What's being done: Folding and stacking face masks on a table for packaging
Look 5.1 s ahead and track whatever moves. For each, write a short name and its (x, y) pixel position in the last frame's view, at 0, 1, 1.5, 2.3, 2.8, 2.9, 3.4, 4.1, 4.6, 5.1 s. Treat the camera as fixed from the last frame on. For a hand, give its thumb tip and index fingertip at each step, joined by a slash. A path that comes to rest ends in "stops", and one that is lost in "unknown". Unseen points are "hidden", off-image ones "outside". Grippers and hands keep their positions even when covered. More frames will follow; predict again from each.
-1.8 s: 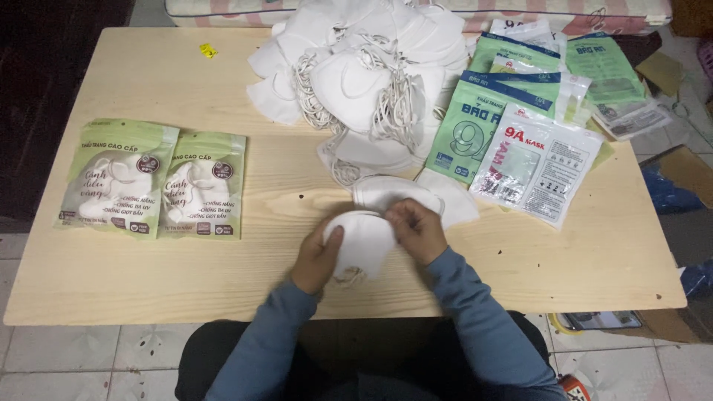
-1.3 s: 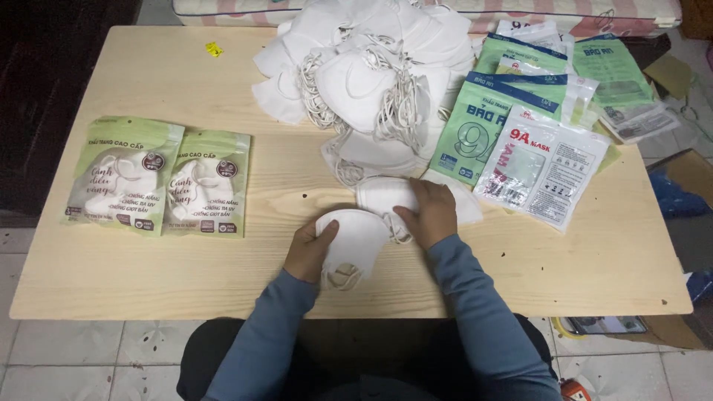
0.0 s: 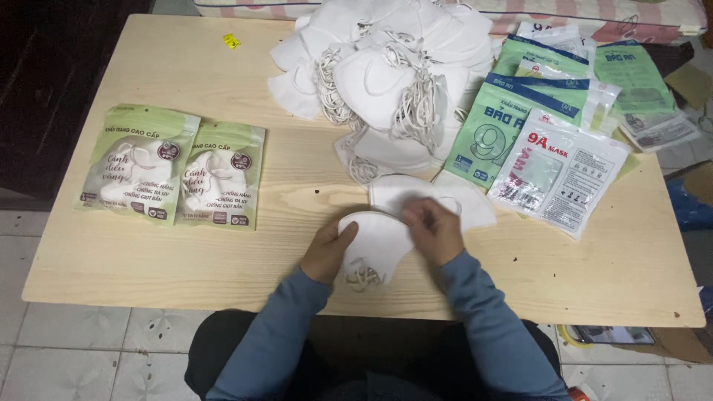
stack of white folded masks: (373, 246) (367, 238) (357, 237) (369, 246) (369, 244) (369, 243) (370, 244) (367, 240) (369, 243) (363, 238)
white folded mask: (407, 195) (413, 196) (392, 230) (379, 243) (376, 240) (377, 240) (378, 241) (373, 236) hidden hidden
white folded mask: hidden hidden (399, 193) (399, 193) (399, 199) (399, 199) (401, 199) (430, 184) (373, 238) (365, 232)
left hand: (357, 223)/(364, 220) (344, 212)/(351, 208) (341, 211)/(350, 204) (348, 217)/(356, 205) (349, 216)/(358, 205) (348, 215)/(358, 205) (350, 215)/(359, 206) (346, 215)/(352, 207) (338, 206)/(351, 205) (341, 220)/(343, 198)
right hand: (403, 213)/(407, 210) (443, 191)/(445, 189) (418, 212)/(419, 208) (414, 202)/(423, 192) (417, 197)/(428, 196) (426, 199)/(429, 198) (412, 208)/(423, 185) (453, 191)/(469, 185) (394, 231)/(399, 216) (400, 211)/(425, 174)

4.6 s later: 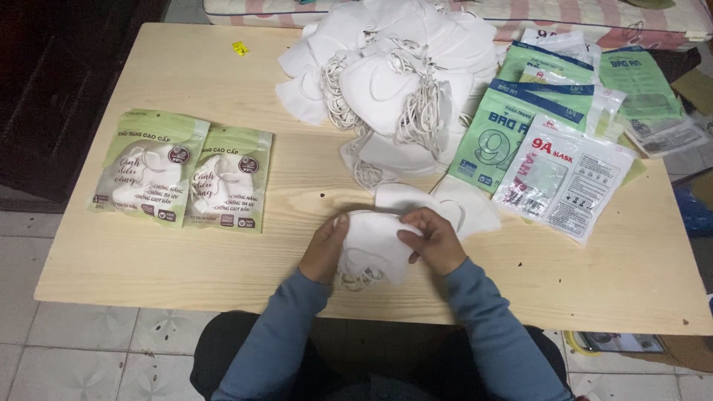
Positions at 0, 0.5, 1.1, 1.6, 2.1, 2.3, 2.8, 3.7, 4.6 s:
white folded mask: (410, 200) (404, 201) (413, 223) (380, 243) (382, 240) (381, 238) hidden hidden hidden
small stack of white masks: (470, 205) (470, 205) (470, 205) (462, 204) (451, 218) (443, 223) (441, 221) (449, 214) (442, 218)
left hand: (342, 210)/(356, 208) (345, 223)/(347, 202) (349, 220)/(357, 218) (355, 220)/(358, 223) (356, 222)/(357, 216) (349, 218)/(353, 212) (354, 225)/(366, 223) stops
right hand: (397, 234)/(403, 220) (404, 215)/(429, 178) (442, 206)/(443, 200) (431, 213)/(445, 196) (423, 225)/(429, 226) (438, 218)/(439, 200) (449, 217)/(452, 200) (413, 228)/(413, 223) (443, 220)/(454, 192)

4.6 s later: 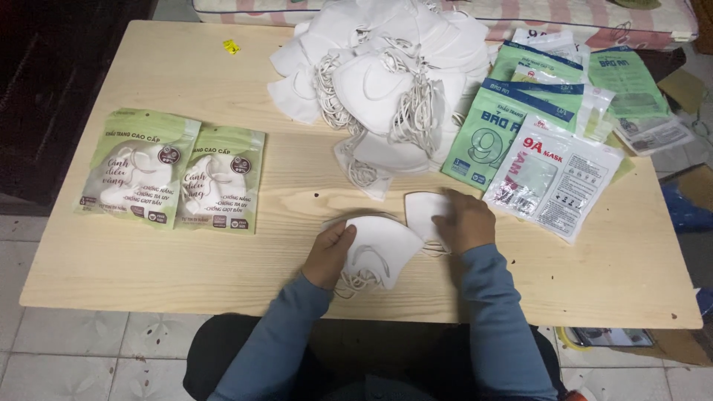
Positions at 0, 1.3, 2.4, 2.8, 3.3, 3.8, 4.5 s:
stack of white folded masks: (377, 250) (372, 247) (373, 251) (302, 216) (304, 223) (368, 246) (370, 246)
small stack of white masks: (435, 217) (438, 217) (375, 247) hidden hidden hidden hidden
small stack of white masks: hidden hidden hidden (359, 247) (371, 241) (429, 234) (425, 235)
left hand: (352, 227)/(363, 225) (347, 221)/(358, 217) (347, 222)/(360, 222) (289, 197)/(305, 185) (288, 208)/(301, 199) (346, 220)/(358, 218) (349, 227)/(359, 227)
right hand: (436, 219)/(446, 191) (443, 206)/(454, 189) (395, 229)/(397, 225) (394, 224)/(398, 219) (340, 268)/(338, 243) (428, 218)/(430, 195) (434, 216)/(439, 200)

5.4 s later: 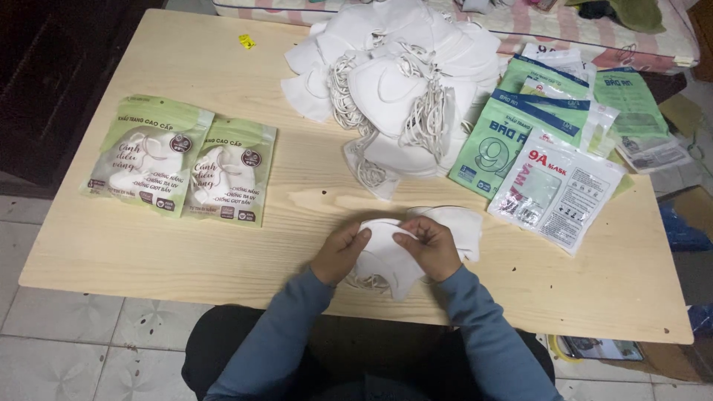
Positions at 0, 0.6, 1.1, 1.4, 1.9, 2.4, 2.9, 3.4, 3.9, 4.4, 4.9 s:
stack of white folded masks: (381, 253) (377, 240) (381, 246) (379, 244) (373, 244) (386, 252) (366, 223) (387, 238) (380, 242) (388, 253) (386, 252)
left hand: (370, 225)/(377, 237) (347, 221)/(357, 222) (359, 223)/(369, 217) (357, 222)/(367, 216) (361, 219)/(372, 215) (371, 229)/(383, 223) (342, 214)/(330, 188) (379, 251)/(368, 212) (370, 233)/(373, 218) (367, 224)/(374, 221) (363, 230)/(366, 225)
right hand: (394, 236)/(400, 228) (437, 228)/(452, 192) (436, 228)/(439, 199) (451, 218)/(458, 205) (420, 227)/(425, 220) (400, 232)/(405, 228) (458, 221)/(463, 198) (433, 234)/(447, 202) (451, 218)/(456, 208) (405, 235)/(411, 224) (429, 233)/(443, 203)

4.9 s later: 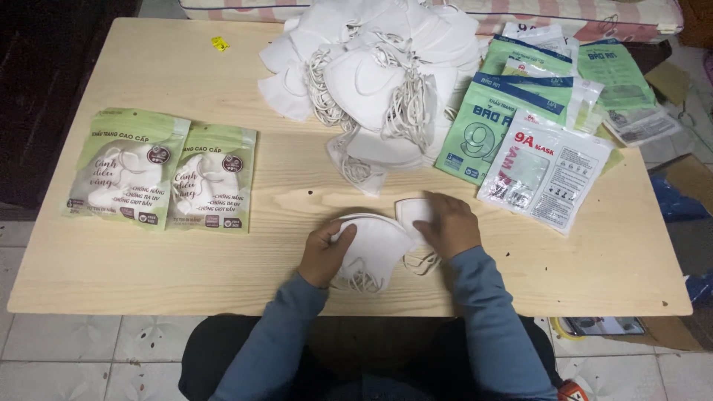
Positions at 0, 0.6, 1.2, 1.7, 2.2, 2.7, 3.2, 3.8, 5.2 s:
stack of white folded masks: (372, 248) (367, 248) (366, 250) (349, 244) (359, 250) (365, 252) (367, 253) (357, 253) (366, 252)
small stack of white masks: (423, 227) (423, 227) (423, 227) (423, 227) (423, 227) (423, 227) (421, 227) (429, 220) (427, 213)
left hand: (347, 228)/(350, 223) (350, 225)/(357, 218) (342, 224)/(351, 228) (356, 233)/(369, 235) (362, 232)/(377, 229) (342, 226)/(353, 227) (345, 225)/(357, 234) (343, 225)/(354, 229) (343, 230)/(348, 210)
right hand: (415, 225)/(427, 194) (415, 224)/(428, 197) (418, 224)/(429, 208) (395, 256)/(400, 244) (374, 254)/(384, 246) (423, 228)/(434, 198) (422, 225)/(427, 213) (382, 245)/(390, 231) (435, 210)/(445, 207)

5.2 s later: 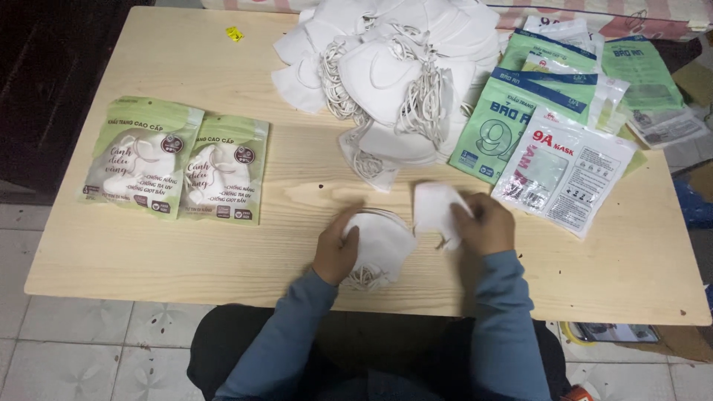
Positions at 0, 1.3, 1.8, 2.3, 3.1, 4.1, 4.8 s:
stack of white folded masks: (377, 247) (375, 247) (378, 247) (376, 248) (380, 247) (385, 254) (271, 228)
bundle of white folded masks: (398, 145) (385, 135) (484, 206) (459, 219) (461, 223) stops
white 9A mask package: (563, 172) (563, 172) (567, 171) (588, 171) stops
left hand: (354, 224)/(360, 204) (357, 216)/(366, 219) (361, 218)/(368, 216) (357, 219)/(364, 216) (350, 221)/(363, 213) (371, 222)/(385, 230) (265, 254)/(308, 196)
right hand: (448, 208)/(458, 205) (405, 150)/(408, 138) (477, 193)/(480, 173) (450, 218)/(462, 183) (466, 205)/(470, 189) (403, 232)/(406, 223) (372, 248)/(381, 213)

